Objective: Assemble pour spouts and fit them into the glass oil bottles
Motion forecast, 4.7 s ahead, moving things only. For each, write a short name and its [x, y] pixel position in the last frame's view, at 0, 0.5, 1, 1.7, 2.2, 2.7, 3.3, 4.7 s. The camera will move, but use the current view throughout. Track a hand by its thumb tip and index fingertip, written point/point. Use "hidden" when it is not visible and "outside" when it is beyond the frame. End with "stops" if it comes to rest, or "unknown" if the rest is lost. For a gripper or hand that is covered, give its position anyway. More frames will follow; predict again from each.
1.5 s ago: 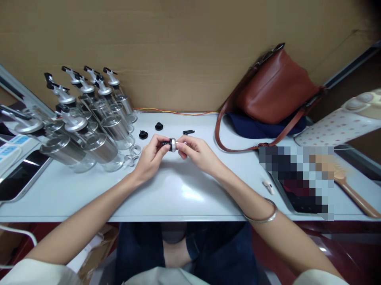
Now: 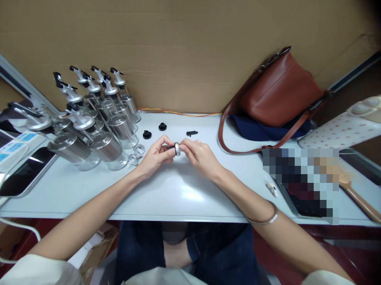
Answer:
silver pour spout with black stopper: [177, 149] [179, 151] [176, 142] [174, 146] [167, 145] [175, 150] [168, 152] [177, 153]
black spout lever: hidden hidden hidden hidden [198, 141] [196, 142] [183, 137] [175, 142]
left hand: [180, 149]/[170, 148] [182, 152]/[174, 154] [176, 141]/[172, 143] [177, 149]/[167, 143] [174, 154]/[172, 141] [180, 152]/[178, 140] [176, 144]/[179, 140] [178, 143]/[169, 143]
right hand: [180, 146]/[185, 155] [180, 144]/[188, 156] [197, 129]/[193, 136] [196, 146]/[188, 138] [203, 143]/[192, 135] [198, 142]/[192, 142] [189, 142]/[181, 138] [176, 165]/[176, 146]

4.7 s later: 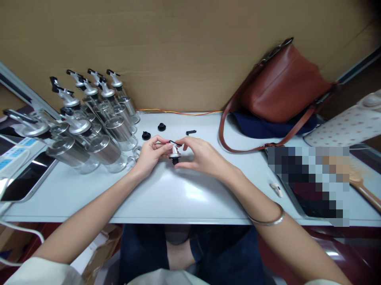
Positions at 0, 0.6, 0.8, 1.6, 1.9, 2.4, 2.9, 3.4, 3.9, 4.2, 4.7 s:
silver pour spout with black stopper: [175, 154] [176, 156] [176, 156] [177, 150] [183, 153] [186, 152] [187, 152] [184, 149] [181, 145] [180, 147] [182, 149]
black spout lever: [173, 143] [176, 146] [175, 146] [173, 142] [177, 146] [176, 145] [175, 146] [173, 145] [174, 153] stops
left hand: [175, 144]/[167, 144] [176, 147]/[170, 148] [176, 146]/[170, 148] [173, 143]/[173, 138] [177, 149]/[178, 142] [178, 152]/[176, 141] [178, 152]/[176, 148] [175, 148]/[173, 147] [172, 142]/[166, 155] [172, 142]/[166, 153] [174, 142]/[170, 157]
right hand: [175, 166]/[175, 148] [178, 161]/[180, 154] [178, 160]/[180, 155] [179, 149]/[174, 144] [178, 160]/[182, 155] [183, 157]/[184, 156] [184, 158]/[179, 150] [177, 157]/[176, 144] stops

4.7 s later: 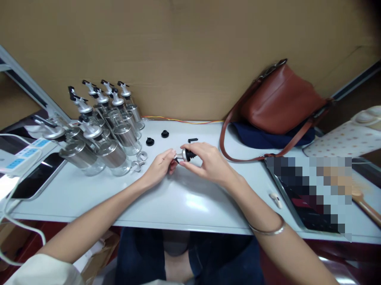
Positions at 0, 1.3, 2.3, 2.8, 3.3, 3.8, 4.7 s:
silver pour spout with black stopper: [184, 155] [195, 144] [204, 146] [204, 149] [198, 153] stops
black spout lever: [177, 161] [190, 133] [206, 132] [223, 129] [212, 132] [211, 132] [200, 131]
glass oil bottle with steel sleeve: hidden hidden [178, 176] [177, 187] [178, 180] [177, 179] [181, 178]
left hand: [177, 149]/[173, 163] [101, 76]/[97, 63] [184, 154]/[182, 143] [198, 177]/[187, 161] [200, 175]/[214, 156] [202, 169]/[218, 163] [203, 180]/[203, 176]
right hand: [180, 162]/[179, 150] [191, 148]/[189, 141] [209, 153]/[197, 149] [190, 181]/[212, 138] [185, 184]/[194, 146] [184, 175]/[193, 146] [182, 174]/[189, 148]

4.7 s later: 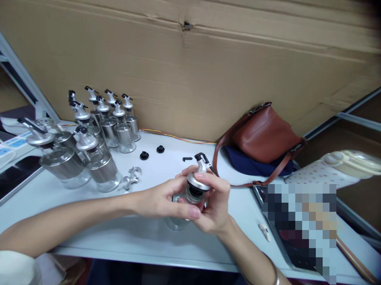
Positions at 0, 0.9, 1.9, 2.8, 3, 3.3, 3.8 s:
silver pour spout with black stopper: [199, 180] [199, 183] [194, 190] [188, 191] stops
black spout lever: [204, 159] [203, 162] [203, 179] [195, 180] stops
left hand: [207, 215]/[203, 206] [198, 179]/[213, 203] [201, 176]/[199, 208] [195, 172]/[193, 204] [196, 177]/[194, 208] [193, 175]/[193, 206] [189, 173]/[196, 208]
right hand: [180, 201]/[195, 177] [179, 204]/[192, 180] [179, 205]/[189, 191] [180, 201]/[175, 196] stops

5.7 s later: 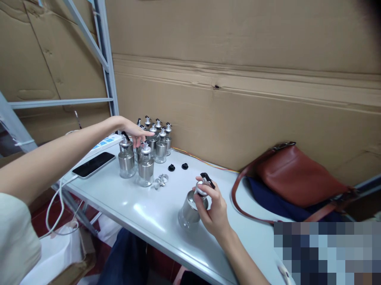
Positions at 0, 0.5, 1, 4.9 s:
left hand: [154, 138]/[142, 148] [152, 151]/[139, 152] [148, 150]/[140, 150] [197, 199]/[191, 205]
right hand: [198, 195]/[197, 188] [198, 195]/[197, 188] [198, 195]/[197, 188] [178, 198]/[177, 195]

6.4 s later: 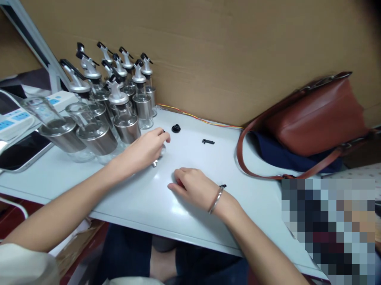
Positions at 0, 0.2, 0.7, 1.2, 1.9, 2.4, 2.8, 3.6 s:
bare silver spout body: [162, 150] [185, 162] [194, 180] [193, 178] [200, 179] [199, 181] [199, 179] [196, 171]
small black nozzle tip: hidden hidden hidden hidden [221, 186] [211, 179] [205, 174] [213, 160]
left hand: [161, 143]/[168, 143] [179, 153]/[188, 153] [191, 184]/[195, 186] [196, 193]/[202, 181] [196, 196]/[206, 187] [196, 196]/[207, 188] [197, 194]/[204, 186] [194, 185]/[203, 177]
right hand: [170, 184]/[177, 187] [173, 184]/[179, 189] [189, 198]/[194, 194] [193, 184]/[195, 188] [226, 179]/[225, 182] [212, 177]/[211, 181] [209, 170]/[205, 174] [208, 163]/[210, 161]

